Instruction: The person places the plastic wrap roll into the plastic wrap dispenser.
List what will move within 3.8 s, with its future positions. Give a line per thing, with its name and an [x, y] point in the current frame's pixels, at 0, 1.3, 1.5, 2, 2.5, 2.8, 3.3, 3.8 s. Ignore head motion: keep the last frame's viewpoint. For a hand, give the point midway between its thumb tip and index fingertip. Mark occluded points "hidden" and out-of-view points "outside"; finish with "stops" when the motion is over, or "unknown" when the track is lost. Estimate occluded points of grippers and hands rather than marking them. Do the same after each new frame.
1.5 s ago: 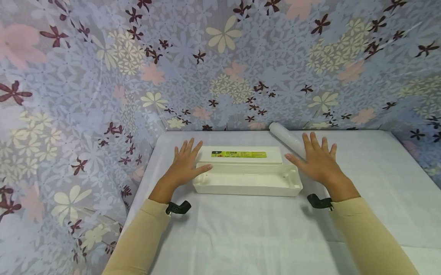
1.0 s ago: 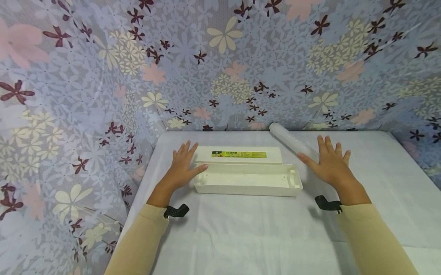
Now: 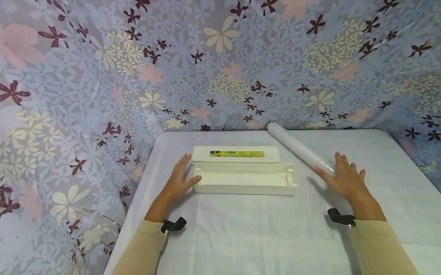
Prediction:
left hand: [202, 164] [209, 172] stops

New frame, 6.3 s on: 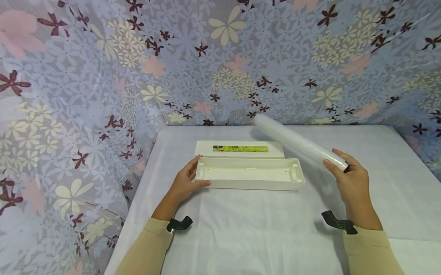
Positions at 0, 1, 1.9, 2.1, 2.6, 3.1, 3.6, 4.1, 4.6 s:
plastic wrap roll: [300, 143] [282, 147] [274, 152] [272, 152] [266, 154] [262, 156] [255, 163] [254, 164] [252, 166]
right hand: [333, 154] [319, 154] [313, 154] [312, 153] [306, 154] [302, 153] [294, 156] [291, 157] [290, 159]

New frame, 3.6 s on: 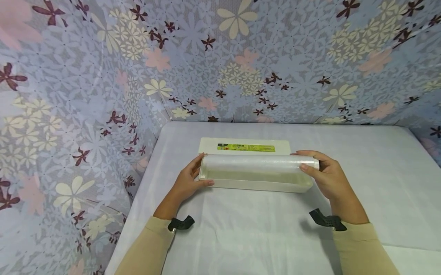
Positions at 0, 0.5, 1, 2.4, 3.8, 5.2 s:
plastic wrap roll: [262, 163] [261, 164] [259, 167] [257, 170] [256, 171] [254, 173]
right hand: [303, 158] [301, 159] [299, 161] [296, 164] [295, 168] [293, 173]

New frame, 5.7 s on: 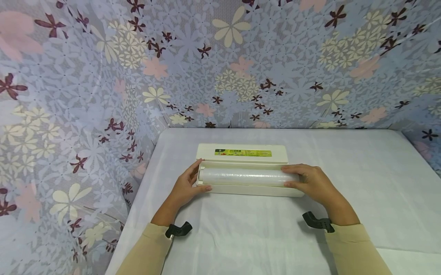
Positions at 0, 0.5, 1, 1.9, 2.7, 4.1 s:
right hand: [287, 177] [288, 177] [288, 176] [297, 172] [302, 172] [299, 175]

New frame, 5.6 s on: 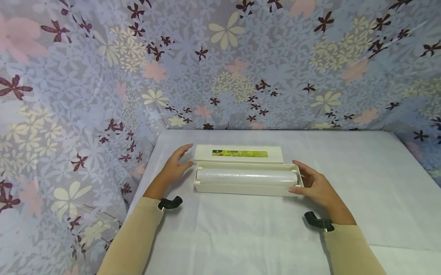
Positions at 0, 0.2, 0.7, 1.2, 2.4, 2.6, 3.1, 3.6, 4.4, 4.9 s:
white dispenser lid with green label: [239, 154] [239, 154] [239, 153] [237, 153] [234, 150] [234, 149] [233, 147] [233, 145] [241, 143] [241, 145]
left hand: [199, 152] [205, 153] [213, 153] [212, 152] [205, 150] stops

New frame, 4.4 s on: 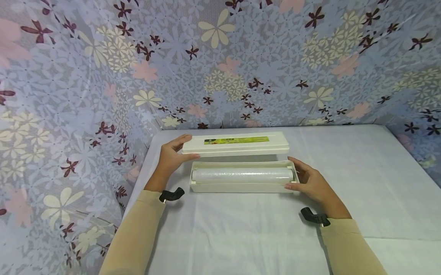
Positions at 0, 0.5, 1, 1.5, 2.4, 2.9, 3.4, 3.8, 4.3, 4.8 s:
white dispenser lid with green label: [235, 142] [235, 144] [236, 148] [237, 150] [241, 156] [242, 159] [244, 161] [244, 162] [244, 165] [243, 166]
left hand: [200, 145] [200, 147] [200, 150] [200, 154] [203, 159] [204, 161] [205, 163] [205, 164] [205, 166] [205, 168]
right hand: [290, 171] [290, 170] [290, 170] [290, 170] [290, 171] [290, 170] [296, 163] [293, 163] [289, 167] [289, 169]

